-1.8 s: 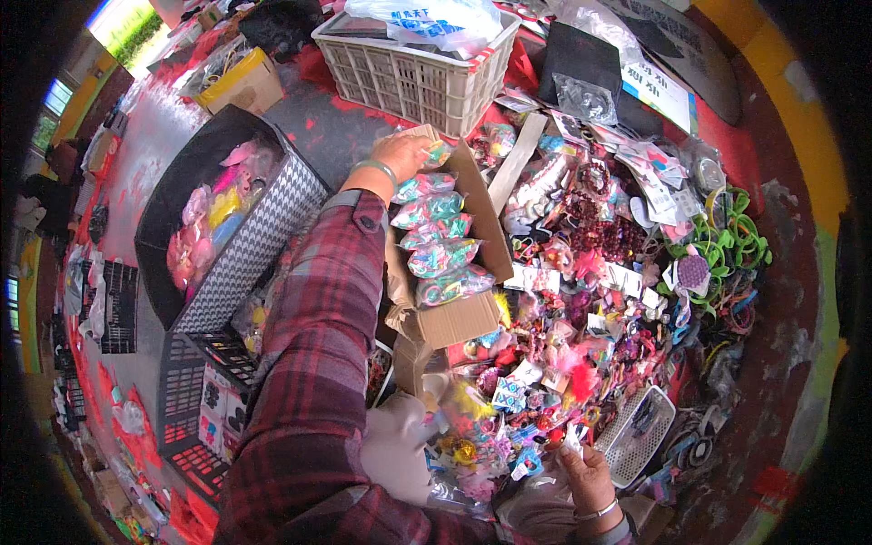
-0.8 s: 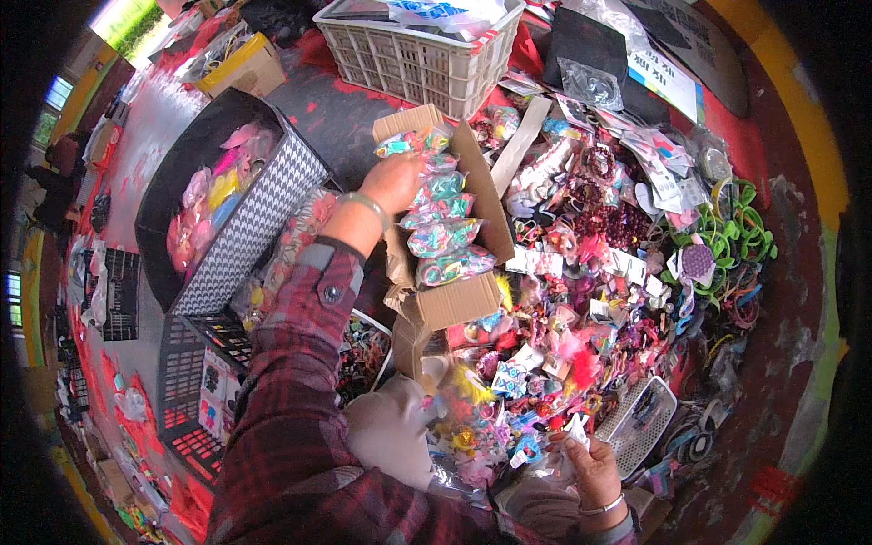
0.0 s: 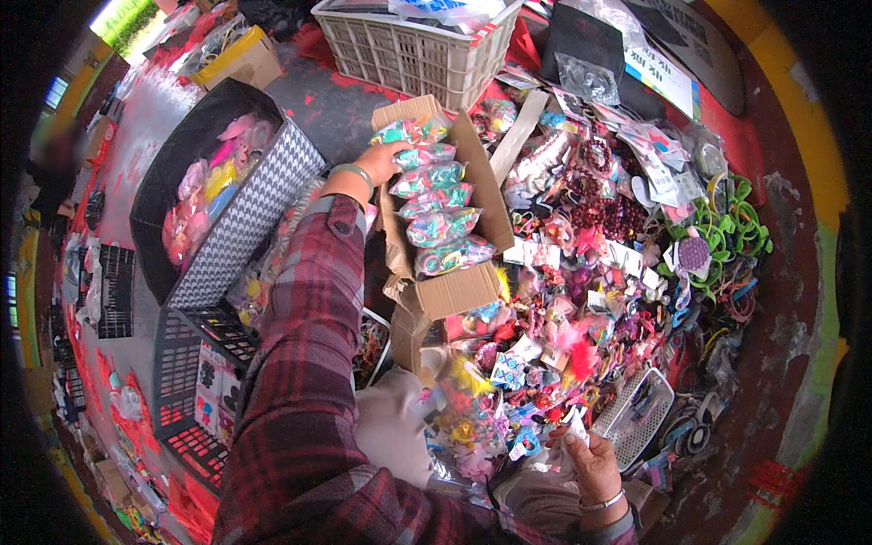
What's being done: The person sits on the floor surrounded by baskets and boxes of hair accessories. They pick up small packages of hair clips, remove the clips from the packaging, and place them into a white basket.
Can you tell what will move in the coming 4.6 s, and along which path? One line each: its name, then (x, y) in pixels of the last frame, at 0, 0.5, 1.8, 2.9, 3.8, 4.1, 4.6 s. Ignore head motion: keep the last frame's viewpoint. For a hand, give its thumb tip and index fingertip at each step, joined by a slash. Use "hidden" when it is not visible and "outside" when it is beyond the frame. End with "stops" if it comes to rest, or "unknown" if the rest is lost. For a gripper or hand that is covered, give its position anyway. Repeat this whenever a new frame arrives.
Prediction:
clear bag of colorful hair accessories: (411, 132) (413, 135) (432, 139) (416, 142) stops
small white glue bottle: (578, 426) (574, 426) (574, 421) (572, 427) (567, 453) (563, 485) (577, 508)
left hand: (395, 167)/(413, 147) (381, 165)/(401, 151) (429, 143)/(436, 130) (405, 148)/(394, 133) (473, 256)/(465, 212) (461, 239)/(455, 198) (461, 228)/(459, 190)
right hand: (569, 438)/(555, 438) (566, 437)/(552, 438) (566, 431)/(552, 429) (565, 438)/(550, 436) (555, 468)/(543, 463) (551, 495)/(541, 488) (565, 517)/(557, 510)

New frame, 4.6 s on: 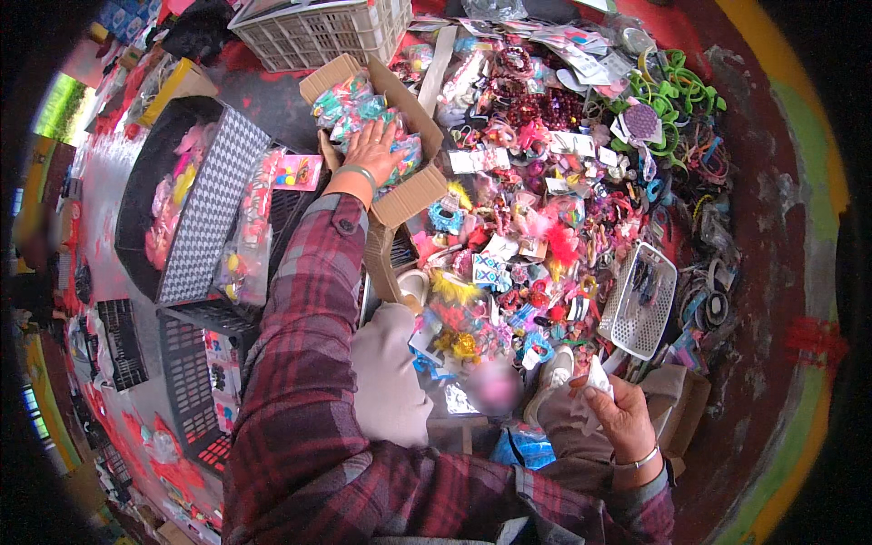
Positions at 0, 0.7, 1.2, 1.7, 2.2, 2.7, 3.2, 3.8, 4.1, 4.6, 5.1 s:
torn cardboard strip: (380, 262) (380, 262) (381, 237) (299, 264) (297, 156) (330, 175) (356, 218) (418, 270) (432, 258) (330, 159) (325, 155)
small white glue bottle: (598, 377) (613, 398) (565, 403) (547, 405) (544, 405) stops
left hand: (402, 152)/(390, 121) (370, 298)/(369, 294) (400, 266)/(371, 254) (343, 237)/(343, 236) (330, 186)/(322, 156) (348, 169)/(315, 168) (368, 224)/(352, 200) (425, 269)/(444, 252) (433, 244)/(444, 224) (339, 150)/(332, 153) (330, 167)/(324, 162)
right hand: (588, 391)/(577, 386) (604, 412)/(589, 405) (552, 416)/(538, 409) (537, 419)/(524, 414) (533, 421)/(523, 411) (529, 419)/(519, 411) (530, 422)/(519, 416) stops

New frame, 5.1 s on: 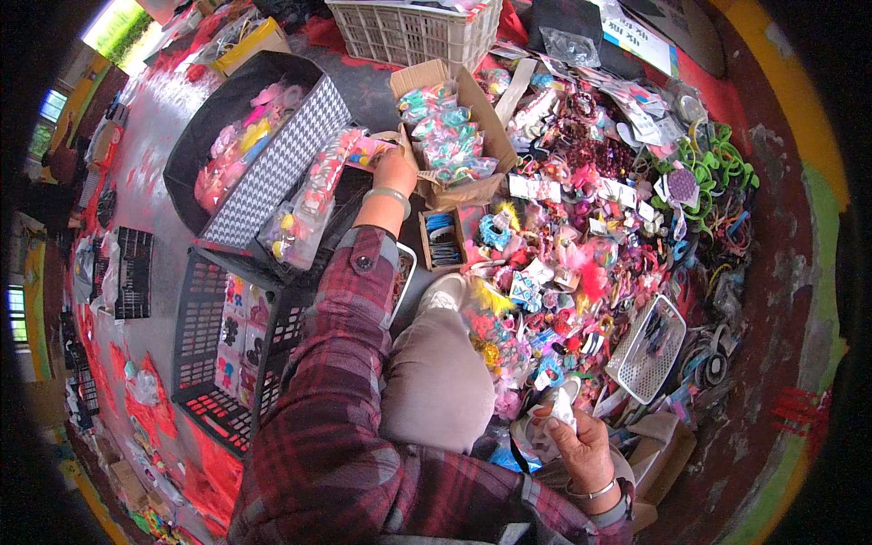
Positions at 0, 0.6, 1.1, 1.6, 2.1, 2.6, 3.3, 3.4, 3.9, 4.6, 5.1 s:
torn cardboard strip: (402, 147) (409, 150) (405, 139) (396, 120) (390, 128) (384, 129) (395, 137) (395, 150) (392, 158) (404, 132) (403, 132)
small white glue bottle: (563, 409) (566, 413) (562, 413) (561, 414) (563, 412) (565, 405) (571, 418) stops
left hand: (404, 159)/(398, 153) (404, 170)/(400, 168) (417, 157)/(414, 155) (412, 143)/(398, 130) (413, 144)/(400, 139) (416, 140)/(396, 135) (439, 173)/(407, 165) (430, 175)/(404, 167) (416, 182)/(392, 171) (408, 152)/(398, 147) (416, 156)/(412, 156)

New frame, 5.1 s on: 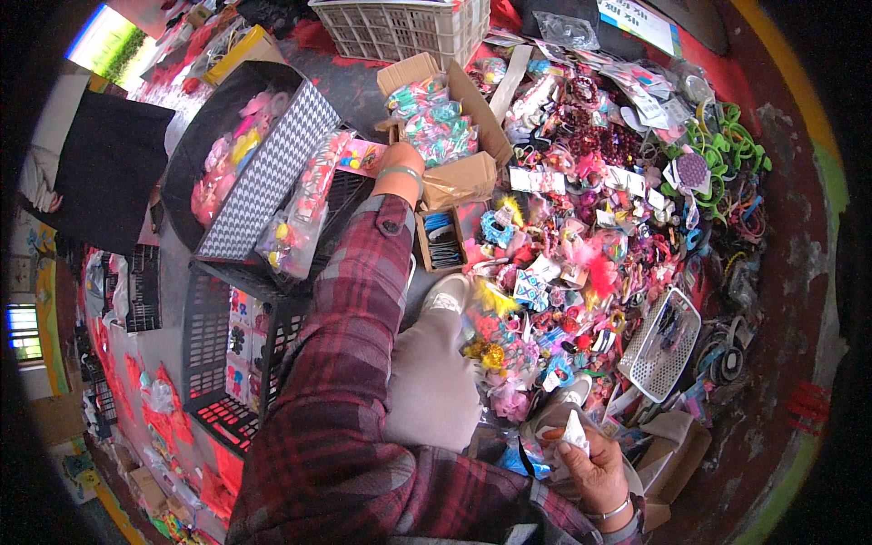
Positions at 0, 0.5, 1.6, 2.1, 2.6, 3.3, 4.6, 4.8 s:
torn cardboard strip: (392, 132) (393, 139) (397, 149) stops
small white glue bottle: (575, 433) (575, 431) (581, 421) (588, 414) (603, 439) (585, 424) hidden hidden
white basket full of hair ties: (355, 269) (355, 269) (355, 269) (355, 269) (355, 269) (358, 314) (384, 278) (388, 270)
left hand: (409, 156)/(405, 155) (413, 156)/(405, 161) (492, 216)/(485, 221) (477, 203)/(474, 207) (445, 181)/(451, 180) (377, 376)/(386, 374) (376, 329)/(376, 328) (383, 321)/(383, 318)
right hand: (560, 447)/(550, 438) (561, 446)/(551, 438) (568, 436)/(556, 430) (576, 429)/(563, 420) (589, 454)/(576, 446) (572, 430)/(569, 440) (502, 458)/(511, 458) (502, 459)/(510, 458)

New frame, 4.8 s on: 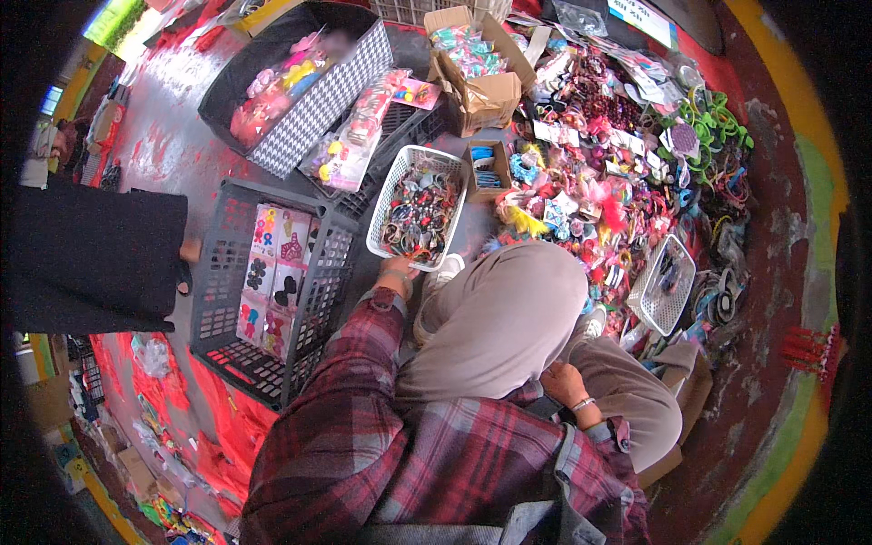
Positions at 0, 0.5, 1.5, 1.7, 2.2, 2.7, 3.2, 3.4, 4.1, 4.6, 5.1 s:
white basket full of hair ties: (417, 207) (421, 202) (434, 196) stops
left hand: (409, 256)/(409, 254) (409, 251)/(410, 250) (347, 213)/(354, 210) (352, 230)/(362, 233) (506, 366)/(492, 358) (496, 364)/(494, 355) (495, 366)/(496, 359) (498, 358)/(492, 351) (499, 366)/(489, 357) (491, 363)/(483, 354) (485, 367)/(479, 358)
right hand: (543, 372)/(548, 374) (543, 374)/(542, 352) (640, 316)/(651, 314) (634, 309)/(643, 304) (617, 289)/(618, 284) (509, 245)/(504, 218) (513, 235)/(505, 213) (486, 268)/(478, 266) (521, 275)/(516, 271) (472, 305)/(474, 273) (474, 291)/(477, 279)

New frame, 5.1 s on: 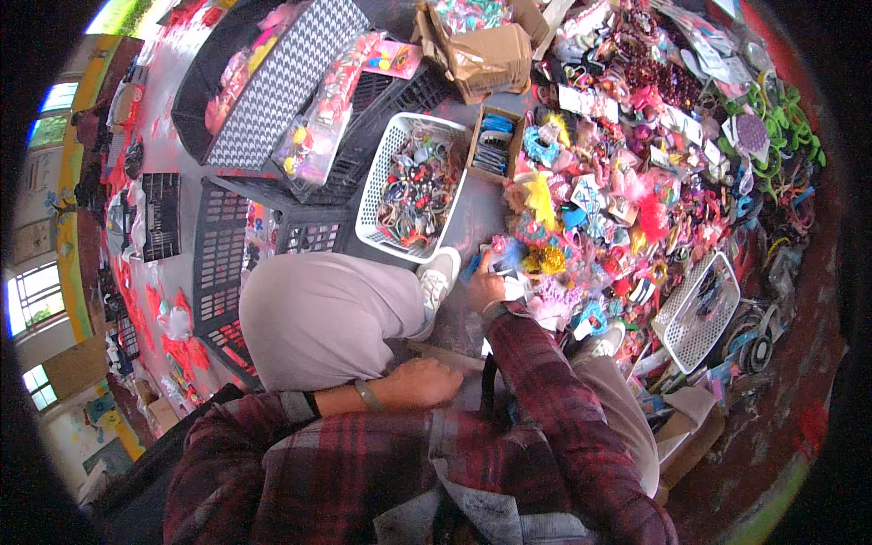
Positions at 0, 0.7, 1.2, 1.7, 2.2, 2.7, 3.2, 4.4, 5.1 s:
blue cards of black hair clips: (493, 274) (529, 300) (462, 473) (464, 428) (520, 399) (539, 378) (422, 420) (383, 354) (398, 387)
left hand: (447, 394)/(443, 382) (480, 366)/(474, 361) (417, 418)/(493, 406) (471, 401)/(498, 387) (482, 371)/(504, 322) (462, 329)/(479, 315) (378, 334)/(460, 350) (388, 340)/(404, 311) (408, 371)/(424, 334)
right hand: (477, 282)/(483, 267) (568, 286)/(559, 276) (500, 448)/(500, 423) (535, 419)/(509, 380) (564, 383)/(555, 345) (615, 361)/(607, 360) (479, 409)/(439, 401) (498, 220)/(496, 202) (431, 308)/(443, 264)

